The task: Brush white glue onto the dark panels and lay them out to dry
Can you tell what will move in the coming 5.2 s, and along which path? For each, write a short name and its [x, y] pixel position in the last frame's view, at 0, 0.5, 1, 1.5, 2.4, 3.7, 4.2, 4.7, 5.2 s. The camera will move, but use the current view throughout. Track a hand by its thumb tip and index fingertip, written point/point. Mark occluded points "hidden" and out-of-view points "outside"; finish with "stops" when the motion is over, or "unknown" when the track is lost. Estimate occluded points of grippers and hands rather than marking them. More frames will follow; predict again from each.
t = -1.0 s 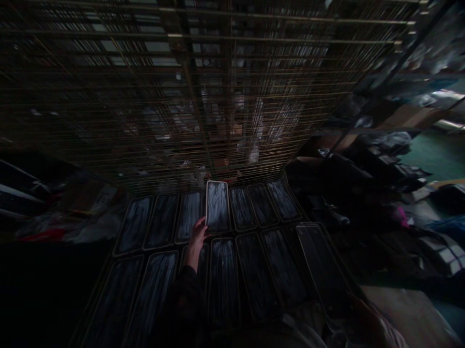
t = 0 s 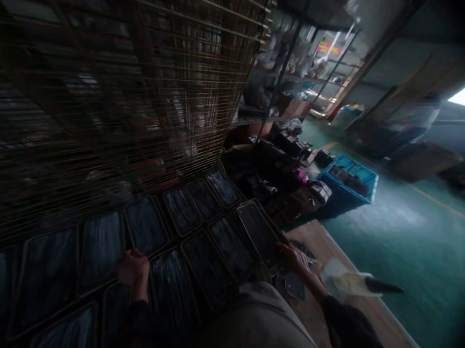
yellow-handled glue brush: hidden hidden [373, 296] [356, 283] [363, 286] [351, 259] [285, 211] [269, 205] [292, 242]
left hand: [142, 252]/[139, 253] [264, 256]/[257, 264] [278, 260]/[269, 257] [273, 261]/[264, 255] [271, 260]/[264, 255] [278, 251]/[269, 252] [275, 253]/[267, 259] [274, 259]/[269, 266] [273, 260]/[268, 266]
right hand: [288, 251]/[279, 245] [306, 252]/[299, 247] [387, 296]/[375, 295] [357, 279]/[351, 280] [365, 285]/[362, 287] [358, 255]/[351, 255] [294, 213]/[288, 212] [274, 207]/[268, 208] [295, 240]/[291, 243]

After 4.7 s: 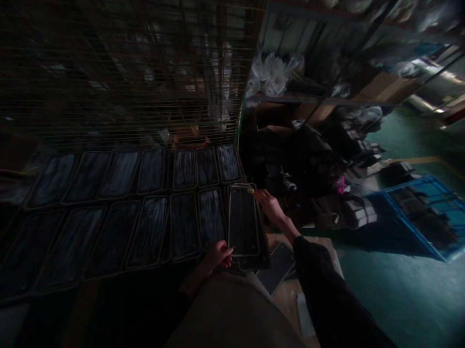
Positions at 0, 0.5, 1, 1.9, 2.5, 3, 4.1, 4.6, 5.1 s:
yellow-handled glue brush: [254, 192] [256, 241] [250, 201] [237, 190] [241, 248] [253, 229] [249, 202] [236, 220] [252, 226]
right hand: [258, 197]/[252, 196] [260, 241]/[255, 241] [255, 200]/[252, 200] [241, 193]/[238, 193] [250, 249]/[244, 248] [261, 232]/[255, 230] [253, 203]/[249, 202] [245, 225]/[237, 222] [262, 228]/[258, 225]

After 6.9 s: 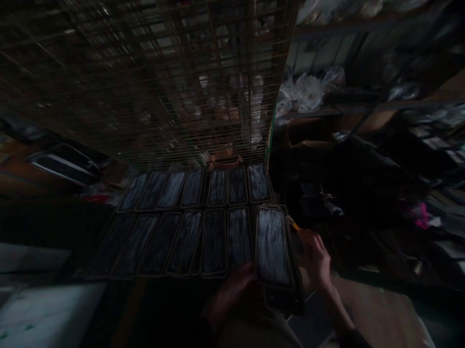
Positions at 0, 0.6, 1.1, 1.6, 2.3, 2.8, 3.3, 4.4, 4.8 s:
yellow-handled glue brush: [295, 226] [318, 255] [300, 247] [281, 239] [282, 230] [281, 230] [277, 293] [265, 274] [270, 242]
dark rectangular panel with tan edging: hidden [257, 209] [211, 184] stops
dark rectangular panel with tan edging: hidden [284, 266] [284, 266] [284, 266] [279, 264] [273, 253] stops
right hand: [304, 240]/[299, 232] [318, 273]/[319, 260] unknown

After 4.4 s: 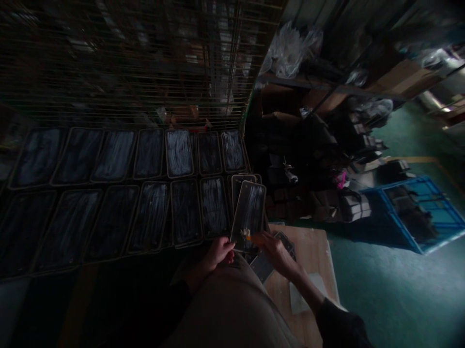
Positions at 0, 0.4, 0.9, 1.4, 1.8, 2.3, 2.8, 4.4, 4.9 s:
yellow-handled glue brush: [249, 237] [251, 209] [249, 204] [246, 199] [241, 241] [264, 234] [261, 226] hidden hidden
dark rectangular panel with tan edging: [248, 216] [248, 215] [248, 216] [248, 215] [249, 213] [248, 215] [247, 215] [218, 149] [208, 152]
left hand: [238, 242]/[233, 247] [236, 244]/[232, 248] [233, 244]/[230, 248] [233, 244]/[230, 248] [233, 245]/[232, 248] [234, 245]/[231, 250] [237, 243]/[232, 247] [207, 161]/[207, 161] [203, 169]/[201, 171]
right hand: [259, 244]/[250, 240] [261, 206]/[258, 206] [254, 210]/[249, 208] [252, 206]/[246, 203] [252, 246]/[245, 241] [273, 237]/[269, 233] [272, 225]/[268, 222] unknown

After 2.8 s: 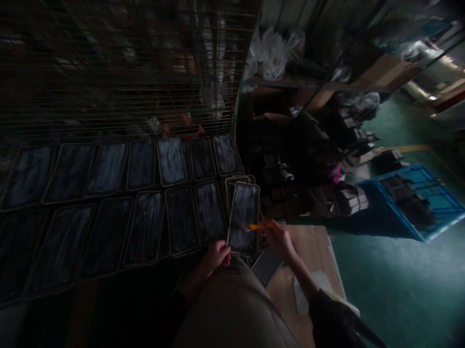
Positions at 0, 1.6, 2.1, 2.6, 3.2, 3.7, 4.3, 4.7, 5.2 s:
yellow-handled glue brush: [256, 227] hidden hidden [286, 236] [309, 281] [335, 321] [326, 300] [328, 306] [333, 315]
dark rectangular panel with tan edging: [243, 217] [208, 154] [201, 158] stops
left hand: [234, 246]/[229, 251] [197, 167]/[197, 166] [196, 175]/[194, 177] [222, 196]/[222, 197] [237, 184]/[233, 185] [237, 185]/[233, 186] [237, 240]/[230, 233] [236, 251]/[226, 247] [232, 253]/[225, 256]

